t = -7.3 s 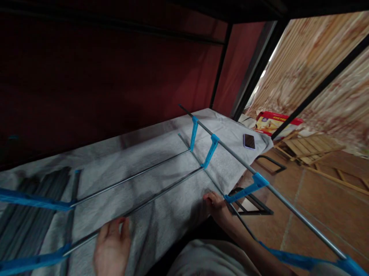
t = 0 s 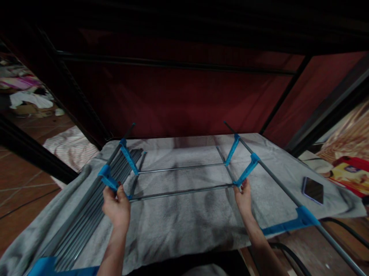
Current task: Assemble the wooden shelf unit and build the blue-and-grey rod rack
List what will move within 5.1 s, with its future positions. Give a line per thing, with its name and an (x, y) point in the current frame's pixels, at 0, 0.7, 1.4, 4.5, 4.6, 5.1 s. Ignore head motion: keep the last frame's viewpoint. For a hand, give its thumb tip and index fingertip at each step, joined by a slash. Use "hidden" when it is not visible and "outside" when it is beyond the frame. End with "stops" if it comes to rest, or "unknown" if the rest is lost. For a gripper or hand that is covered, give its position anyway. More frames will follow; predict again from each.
grey metal rod: hidden hidden hidden hidden (150, 123) (175, 150)
left hand: (123, 186)/(116, 185) (132, 198)/(122, 192) (126, 164)/(117, 159) unknown
right hand: (235, 187)/(244, 177) (238, 192)/(240, 184) (226, 181)/(221, 172) (209, 208)/(204, 197) stops

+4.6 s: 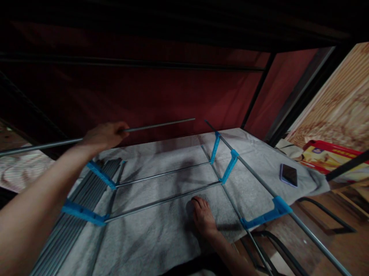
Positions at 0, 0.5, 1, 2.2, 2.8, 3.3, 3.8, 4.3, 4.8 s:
grey metal rod: (118, 132) (151, 159) (163, 174) (161, 158) (159, 156) (158, 154) (157, 152) (157, 150) (155, 152)
left hand: (129, 132)/(124, 131) (158, 160)/(159, 157) (168, 178)/(170, 172) (172, 158)/(175, 153) (167, 157)/(173, 150) (167, 155)/(172, 148) stops
right hand: (197, 212)/(191, 202) (196, 211)/(191, 202) (197, 213)/(191, 202) (216, 163)/(221, 152) (215, 146)/(217, 137) (215, 145)/(215, 138) stops

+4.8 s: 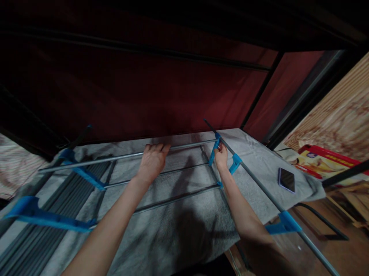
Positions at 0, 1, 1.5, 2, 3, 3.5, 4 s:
blue-and-grey rack frame: (168, 200) (165, 203) (163, 204) stops
right hand: (215, 148)/(216, 140) (166, 170)/(155, 157) (132, 159)/(126, 154) (139, 156)/(131, 154) (142, 154)/(131, 152) (141, 155)/(132, 153) (131, 157)/(135, 155)

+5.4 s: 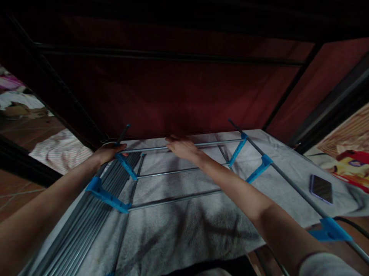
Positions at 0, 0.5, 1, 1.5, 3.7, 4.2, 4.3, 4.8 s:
left hand: (129, 144)/(126, 149) (150, 153)/(151, 146) (180, 149)/(178, 148) (181, 149)/(176, 149) unknown
right hand: (167, 145)/(166, 143) (245, 123)/(241, 126) (241, 132)/(237, 138) (240, 132)/(237, 138) (236, 137)/(235, 139) (236, 137)/(235, 140) (236, 137)/(236, 140) (231, 121)/(229, 118)

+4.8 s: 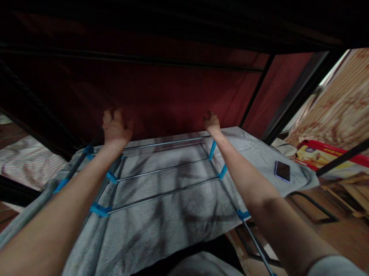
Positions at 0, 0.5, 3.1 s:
left hand: (133, 124)/(122, 113) (157, 201)/(159, 194) unknown
right hand: (205, 119)/(204, 117) (196, 199)/(189, 191) (198, 206)/(192, 201)

